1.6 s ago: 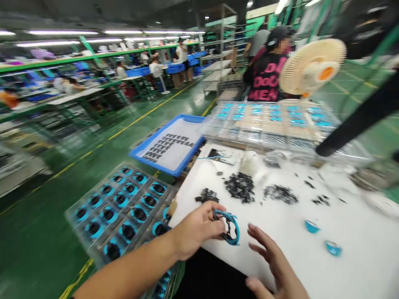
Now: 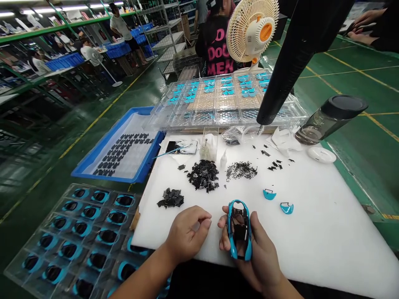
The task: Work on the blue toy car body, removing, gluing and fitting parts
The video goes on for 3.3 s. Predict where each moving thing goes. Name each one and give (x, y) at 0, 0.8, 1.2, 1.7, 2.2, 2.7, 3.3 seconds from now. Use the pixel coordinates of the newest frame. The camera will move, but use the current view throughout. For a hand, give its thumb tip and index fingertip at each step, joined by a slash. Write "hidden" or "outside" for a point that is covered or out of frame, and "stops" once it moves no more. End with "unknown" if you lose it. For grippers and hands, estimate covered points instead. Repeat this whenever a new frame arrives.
left hand: (207, 221)/(211, 220) (220, 272)/(228, 229) (222, 274)/(230, 227) (218, 270)/(225, 225) (212, 257)/(219, 221) stops

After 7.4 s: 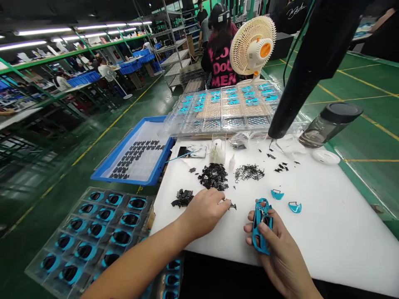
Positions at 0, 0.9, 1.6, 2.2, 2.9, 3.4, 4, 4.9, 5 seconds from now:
blue toy car body: (262, 226) (268, 228) (252, 222) (253, 222) (251, 223) (252, 222) (252, 222) (257, 223) (257, 223)
black plastic panel: (233, 205) (235, 207) (224, 219) (223, 219) (226, 222) (225, 222) (223, 219) (216, 215) (217, 215)
left hand: (225, 206)/(229, 204) (227, 215)/(237, 209) (216, 229)/(224, 220) (215, 227)/(222, 220) (218, 230)/(223, 224) (220, 231)/(224, 225) (216, 227)/(221, 220) (211, 225)/(214, 220) (211, 224)/(214, 220)
right hand: (259, 218)/(259, 206) (284, 217)/(265, 205) (261, 210)/(246, 205) (262, 209)/(248, 203) (260, 209)/(246, 203) (262, 209)/(247, 203) (262, 210)/(248, 203) (265, 210)/(251, 206) (265, 210)/(250, 206)

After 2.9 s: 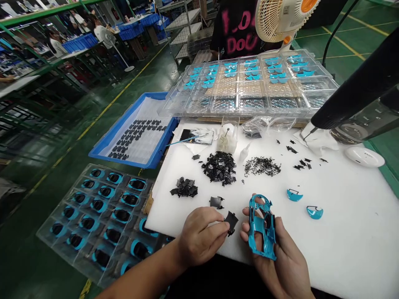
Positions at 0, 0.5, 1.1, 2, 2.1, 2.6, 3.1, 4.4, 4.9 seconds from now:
blue toy car body: (262, 227) (263, 227) (263, 227) (269, 229) (270, 229) (266, 233) (270, 233) (263, 229) (263, 229)
black plastic panel: (231, 222) (231, 222) (229, 220) (220, 213) (221, 212) (219, 209) (224, 218) (267, 228) (266, 229)
left hand: (221, 229)/(228, 225) (223, 231)/(230, 226) (219, 226)/(226, 222) (214, 222)/(218, 219) (214, 222)/(218, 219) (211, 221)/(217, 218) (214, 226)/(223, 224) (259, 247)/(263, 245) (260, 250)/(263, 241)
right hand: (275, 213)/(257, 203) (277, 213)/(258, 204) (277, 215)/(259, 204) (281, 216)/(263, 208) (282, 216)/(263, 208) (283, 224)/(266, 204) (284, 219)/(261, 212) (275, 224)/(260, 207) (276, 226)/(260, 206)

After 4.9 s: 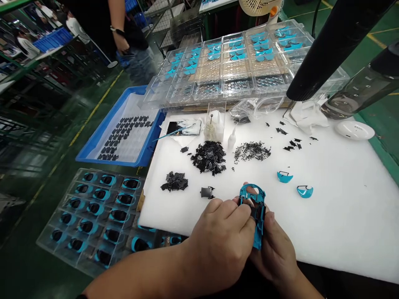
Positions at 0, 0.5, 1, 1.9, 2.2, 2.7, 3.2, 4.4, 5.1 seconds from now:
blue toy car body: (253, 213) (245, 217) (244, 220) (242, 222) (242, 222) (242, 223) (243, 223) (263, 250) (267, 251)
black plastic panel: (255, 213) (245, 217) (243, 219) (242, 220) (241, 220) (241, 220) (242, 221) hidden hidden
left hand: (249, 233)/(253, 225) (245, 263)/(242, 198) (237, 247)/(243, 209) (234, 248)/(240, 215) (234, 248)/(238, 215) (234, 248)/(239, 214) (234, 248)/(239, 215) outside/(271, 225) outside/(275, 235)
right hand: (265, 209)/(250, 191) (258, 208)/(243, 189) (239, 220)/(236, 195) (239, 217)/(234, 209) (239, 219)/(234, 213) (237, 221)/(235, 215) (239, 221)/(236, 216) (242, 227)/(249, 261) (243, 228)/(241, 265)

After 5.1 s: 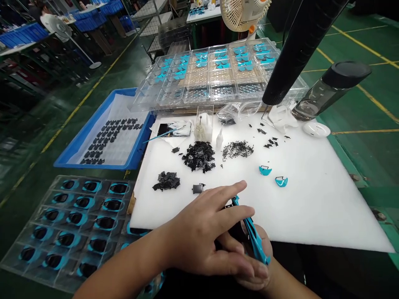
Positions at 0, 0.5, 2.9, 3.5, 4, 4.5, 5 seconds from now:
blue toy car body: (251, 231) (249, 235) (259, 229) (227, 212) (228, 213) (224, 212) (231, 216)
left hand: (252, 279)/(254, 212) (239, 271)/(243, 239) (252, 288)/(270, 216) (221, 217)/(223, 188) (225, 225)/(225, 190) (218, 219)/(217, 189) (216, 214)/(226, 198)
right hand: (231, 217)/(230, 249) (231, 218)/(229, 251) (237, 212)/(227, 225) (229, 203)/(229, 206) (227, 205)/(231, 210) (226, 209)/(227, 212) (240, 217)/(240, 209)

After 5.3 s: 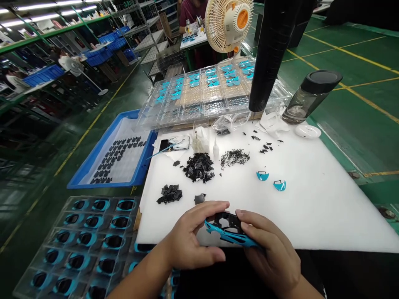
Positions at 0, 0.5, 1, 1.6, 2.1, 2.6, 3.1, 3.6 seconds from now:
blue toy car body: (231, 230) (229, 230) (231, 212) (236, 211) (236, 207) stops
black plastic panel: hidden hidden (230, 212) (235, 209) (235, 206) stops
small black plastic piece: hidden hidden hidden hidden hidden (181, 189) (186, 204) (189, 210)
left hand: (226, 263)/(225, 205) (223, 247)/(225, 205) (218, 197)/(227, 199) (170, 180)/(174, 176) (178, 199)/(180, 191) (179, 194)/(182, 192) (183, 204)/(188, 205) (188, 215)/(192, 209)
right hand: (252, 234)/(242, 225) (250, 239)/(242, 229) (226, 212)/(225, 205) (241, 192)/(222, 199) (243, 193)/(226, 198) (244, 195)/(226, 199) (244, 195)/(226, 197) (245, 193)/(228, 195)

